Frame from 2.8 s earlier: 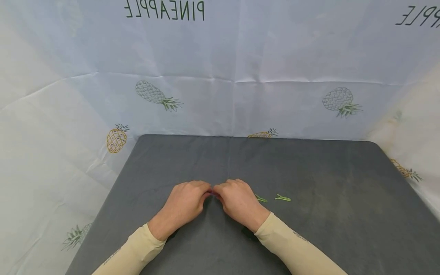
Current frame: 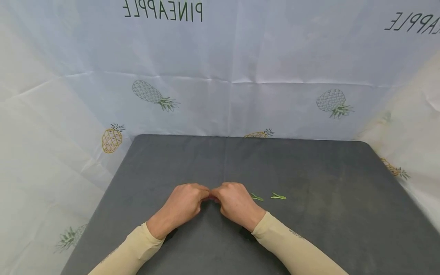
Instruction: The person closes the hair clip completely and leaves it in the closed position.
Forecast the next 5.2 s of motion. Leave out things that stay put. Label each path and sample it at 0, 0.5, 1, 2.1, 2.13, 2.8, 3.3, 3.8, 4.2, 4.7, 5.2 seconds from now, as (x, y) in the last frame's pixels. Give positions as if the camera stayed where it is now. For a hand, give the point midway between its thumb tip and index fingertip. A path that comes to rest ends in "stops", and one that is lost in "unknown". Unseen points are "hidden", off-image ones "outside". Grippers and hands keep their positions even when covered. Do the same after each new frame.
left hand: (202, 202) (202, 201) (201, 203) (200, 202) (200, 202) (202, 204) (203, 205) (208, 204) (209, 201) (216, 198) (232, 200)
right hand: (214, 202) (217, 201) (215, 202) (215, 202) (215, 202) (216, 201) (212, 203) (212, 201) (220, 198) (237, 198) (237, 199)

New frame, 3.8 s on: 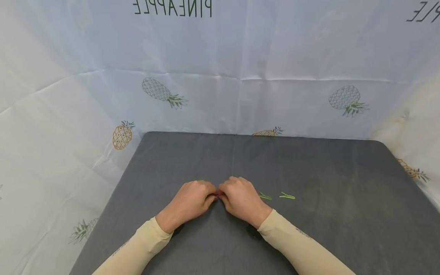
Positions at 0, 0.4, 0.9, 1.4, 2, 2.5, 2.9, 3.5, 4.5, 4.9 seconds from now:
left hand: (215, 202) (216, 199) (224, 196) (240, 199) (241, 198) stops
right hand: (219, 199) (227, 197) (245, 197) (245, 197) (247, 197) (251, 196) (252, 195) (253, 195) (255, 198) (256, 199)

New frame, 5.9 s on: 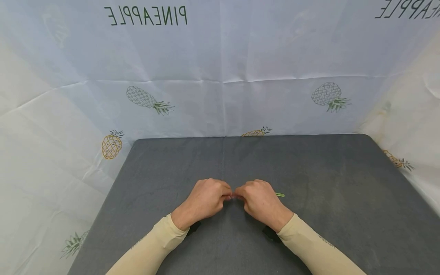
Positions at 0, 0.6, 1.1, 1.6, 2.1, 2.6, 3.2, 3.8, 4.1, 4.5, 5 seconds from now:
left hand: (230, 199) (231, 198) (230, 198) (230, 199) (231, 198) (239, 194) (253, 197) stops
right hand: (240, 199) (238, 200) (236, 199) (235, 201) (240, 197) (260, 195) (260, 200) (259, 198) stops

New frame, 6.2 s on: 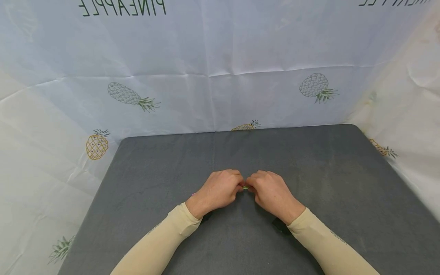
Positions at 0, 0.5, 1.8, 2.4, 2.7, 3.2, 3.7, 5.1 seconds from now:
left hand: (242, 191) (241, 191) (240, 190) (242, 190) (241, 191) (243, 190) (246, 188) (264, 188)
right hand: (251, 190) (250, 191) (248, 190) (248, 192) (247, 192) (259, 183) (270, 188) (269, 191)

